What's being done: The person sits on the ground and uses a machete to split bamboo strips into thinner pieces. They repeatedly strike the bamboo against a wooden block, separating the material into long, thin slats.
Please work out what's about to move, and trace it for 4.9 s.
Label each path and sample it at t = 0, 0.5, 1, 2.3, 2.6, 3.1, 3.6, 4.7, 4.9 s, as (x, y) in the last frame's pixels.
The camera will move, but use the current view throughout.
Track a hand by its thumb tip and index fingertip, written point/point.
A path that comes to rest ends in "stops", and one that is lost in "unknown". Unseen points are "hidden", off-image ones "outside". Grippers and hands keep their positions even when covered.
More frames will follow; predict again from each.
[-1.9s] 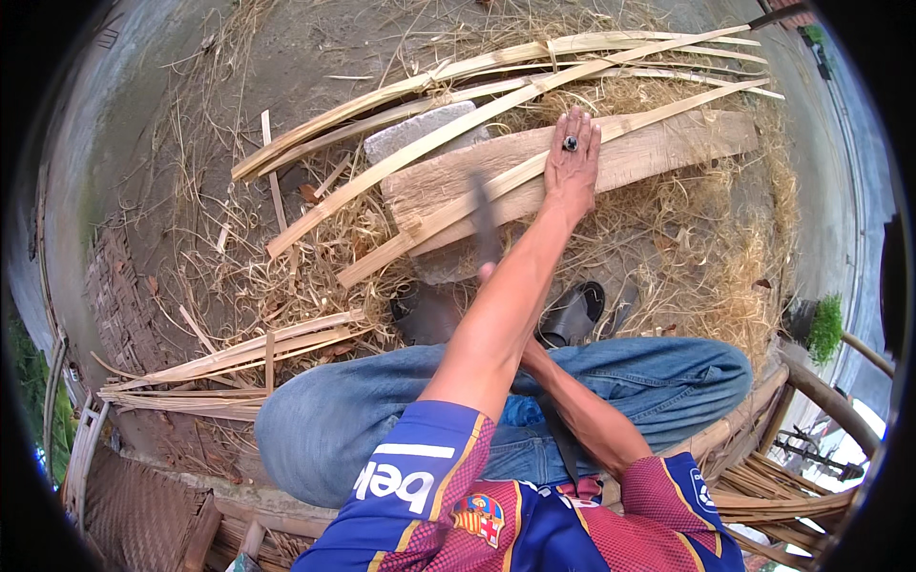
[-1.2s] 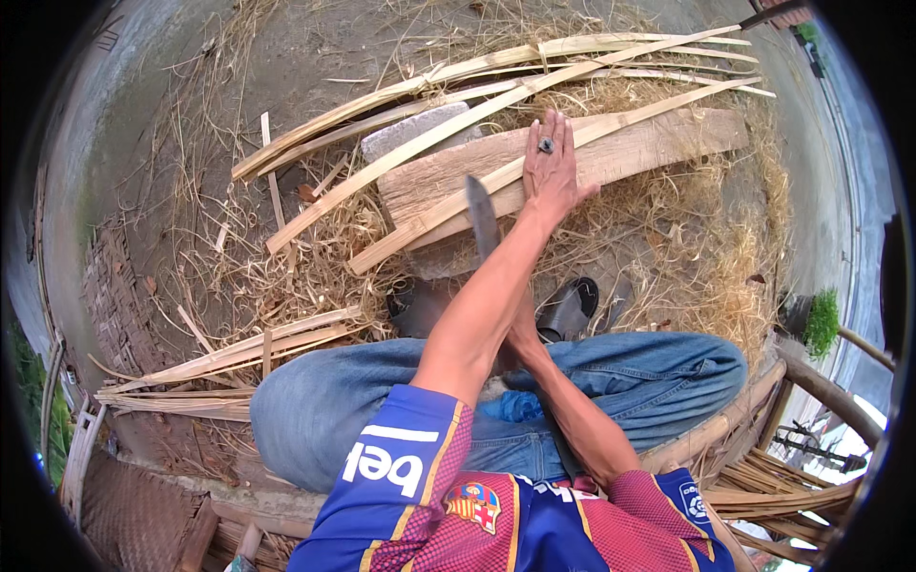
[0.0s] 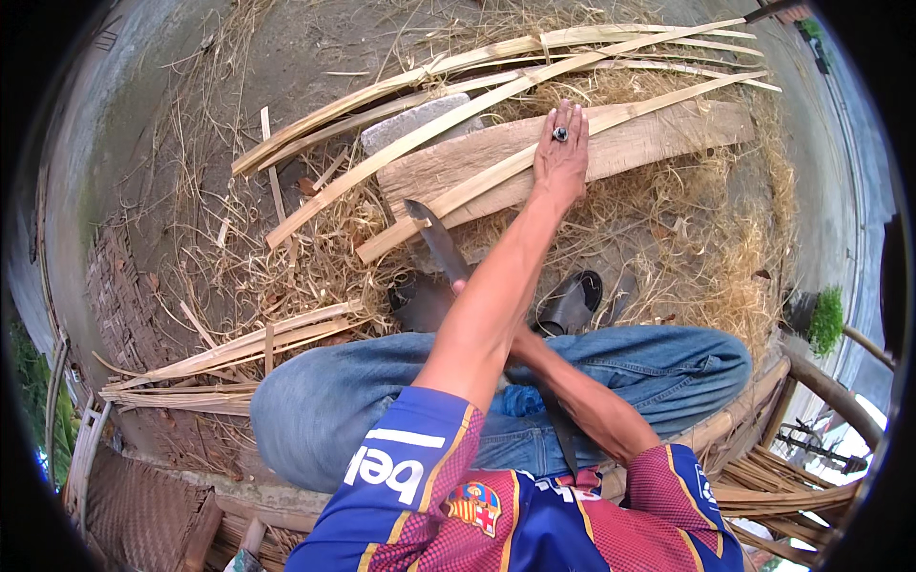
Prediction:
steel machete: (444, 247) (423, 262) (390, 321) (479, 209) (450, 232) (504, 213) (454, 248) (462, 238) (448, 245)
left hand: (574, 184)/(580, 115) (573, 187)/(578, 116) (586, 184)/(585, 118) (571, 128)/(572, 134) (566, 128)/(569, 133) (569, 145)/(572, 142) (568, 144)/(569, 143) (560, 174)/(585, 122) (562, 177)/(585, 125)
right hand: (463, 292)/(469, 288) (457, 283)/(454, 301) (436, 322)/(438, 309) (445, 313)/(448, 283) (425, 339)/(421, 311) (489, 280)/(495, 272) (473, 293)/(476, 280) (459, 301)/(472, 270) (462, 294)/(473, 267)

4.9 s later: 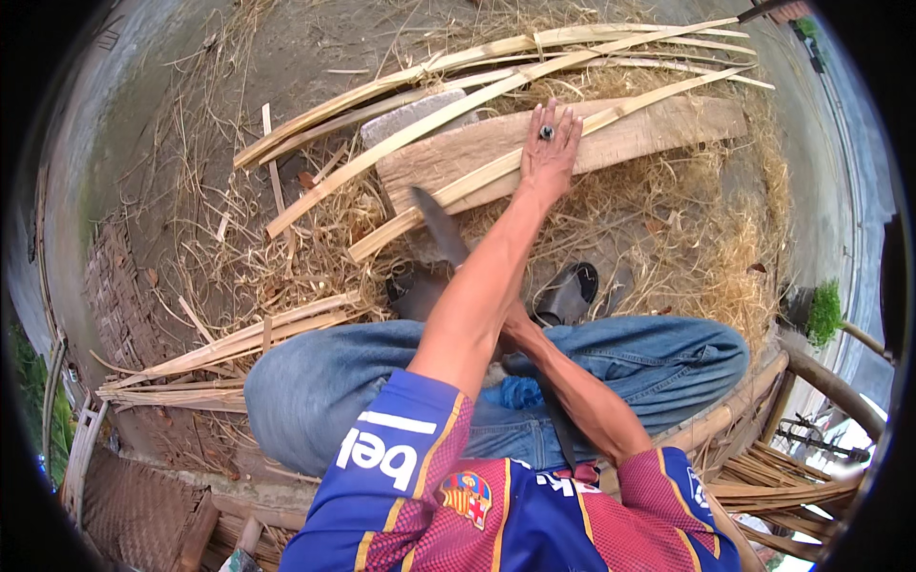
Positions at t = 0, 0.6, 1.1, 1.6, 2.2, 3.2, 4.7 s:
steel machete: (445, 235) (449, 229) (453, 225) (422, 259) (481, 220) (401, 263) (634, 158)
long pale bamboo strip: (538, 149) (539, 149) (537, 147) (535, 151) (539, 148) (528, 148) (561, 161)
left hand: (557, 169)/(579, 118) (559, 174)/(583, 121) (563, 177)/(584, 114) (568, 182)/(583, 113) (573, 141)/(566, 122) (570, 134)/(567, 133) (395, 256)/(377, 282)
right hand: (460, 283)/(470, 256) (443, 298)/(445, 287) (443, 306)/(441, 294) (444, 293)/(444, 280) (475, 296)/(475, 295) (427, 294)/(432, 279) (619, 196)/(625, 213)

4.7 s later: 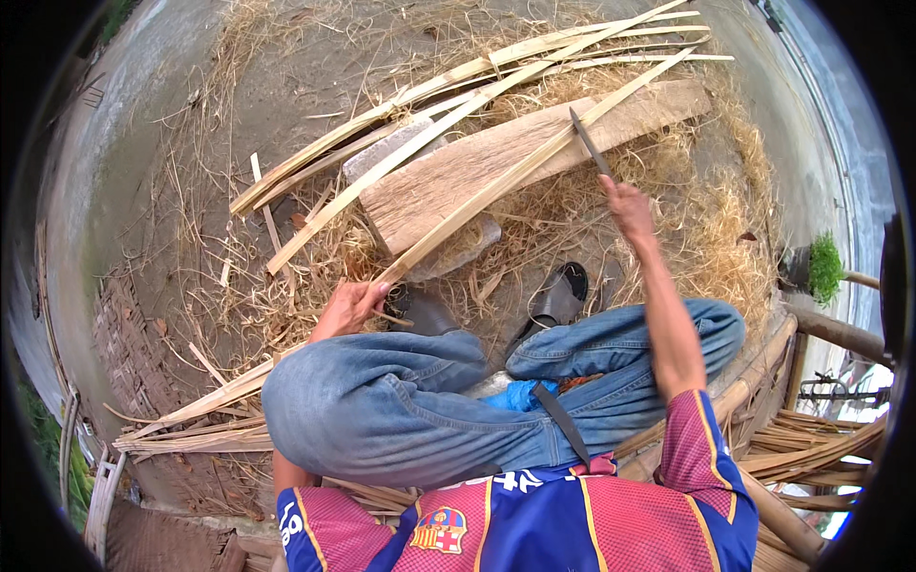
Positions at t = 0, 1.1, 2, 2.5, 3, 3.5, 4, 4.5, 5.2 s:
steel machete: (594, 153) (566, 169) (606, 172) (622, 145) (553, 178) (628, 144) (572, 159) (477, 242) (563, 171)
long pale bamboo strip: (522, 169) (532, 162) (526, 169) (485, 196) (502, 175) (460, 208) (461, 211) (428, 234) (434, 233)
left hand: (385, 281)/(372, 308) (382, 297)/(375, 326) (356, 308)/(349, 338) (304, 355)/(305, 370) (384, 276)/(372, 311) (356, 307)/(348, 336) (372, 289)/(363, 323) (331, 341)/(323, 367) (361, 320)/(351, 340)
right hand: (586, 191)/(596, 207) (559, 200)/(573, 223) (587, 199)/(597, 229) (614, 167)/(624, 203) (527, 229)/(550, 253) (617, 169)/(629, 206) (573, 188)/(585, 219) (525, 226)/(544, 237) (563, 192)/(579, 222)

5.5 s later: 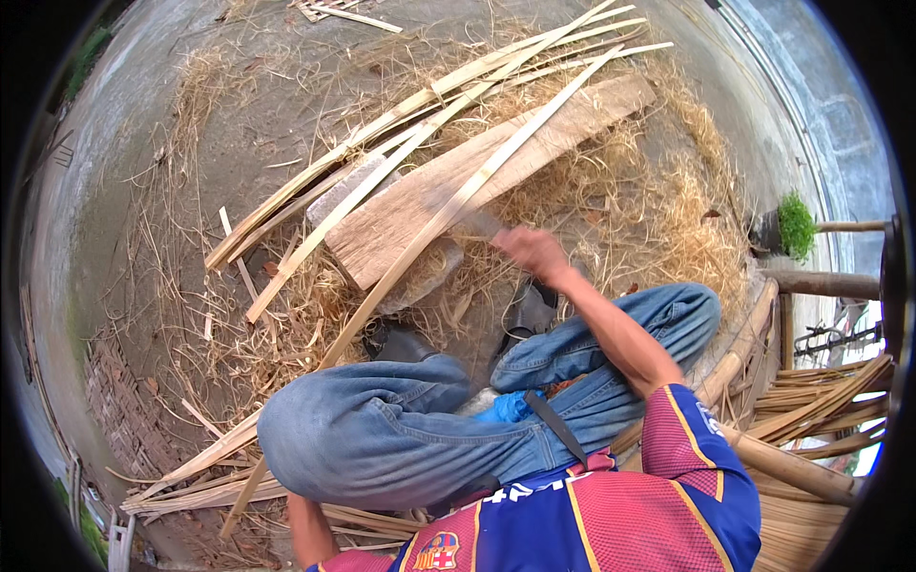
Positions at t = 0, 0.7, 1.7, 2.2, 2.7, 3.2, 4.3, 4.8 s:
steel machete: (479, 222) hidden (456, 241) (493, 204) (521, 167) (448, 222) (521, 166) (516, 173)
long pale bamboo strip: (395, 272) (385, 275) (365, 291) (388, 264) (383, 278) (382, 290) (369, 296) (379, 283)
left hand: (330, 378)/(326, 400) (343, 332)/(344, 360) (327, 348)/(325, 378) (359, 327)/(345, 303) (357, 330)/(350, 312) (350, 335)/(353, 350) (302, 376)/(312, 392) (331, 339)/(325, 369)
right hand: (510, 222)/(529, 240) (537, 202)/(546, 230) (463, 266)/(468, 294) (506, 222)/(523, 222) (518, 200)/(536, 229) (472, 248)/(497, 259) (522, 188)/(535, 217) (518, 201)/(537, 225)

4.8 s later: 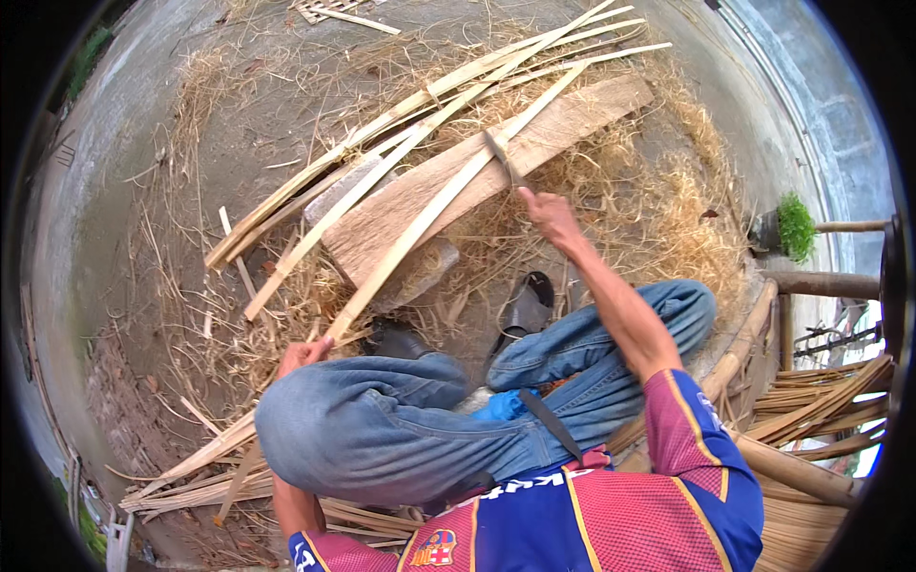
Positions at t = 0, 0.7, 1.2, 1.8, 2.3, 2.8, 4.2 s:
steel machete: (511, 172) (385, 307) (441, 220) (373, 323) (466, 193) (518, 158) (432, 270)
long pale bamboo strip: (375, 282) (369, 275) (361, 280) (368, 280) (364, 288) (350, 303) (353, 300)
left hand: (327, 338)/(321, 368) (342, 326)/(332, 309) (326, 333)/(324, 323) (341, 341)/(332, 342) (338, 341)/(332, 354) (298, 391)/(294, 404) (363, 299)/(352, 324)
right hand: (513, 200)/(533, 223) (414, 316)/(442, 319) (473, 233)/(500, 246) (401, 327)/(433, 325) (489, 206)/(513, 232) (525, 175)/(543, 204) (459, 271)/(489, 283)

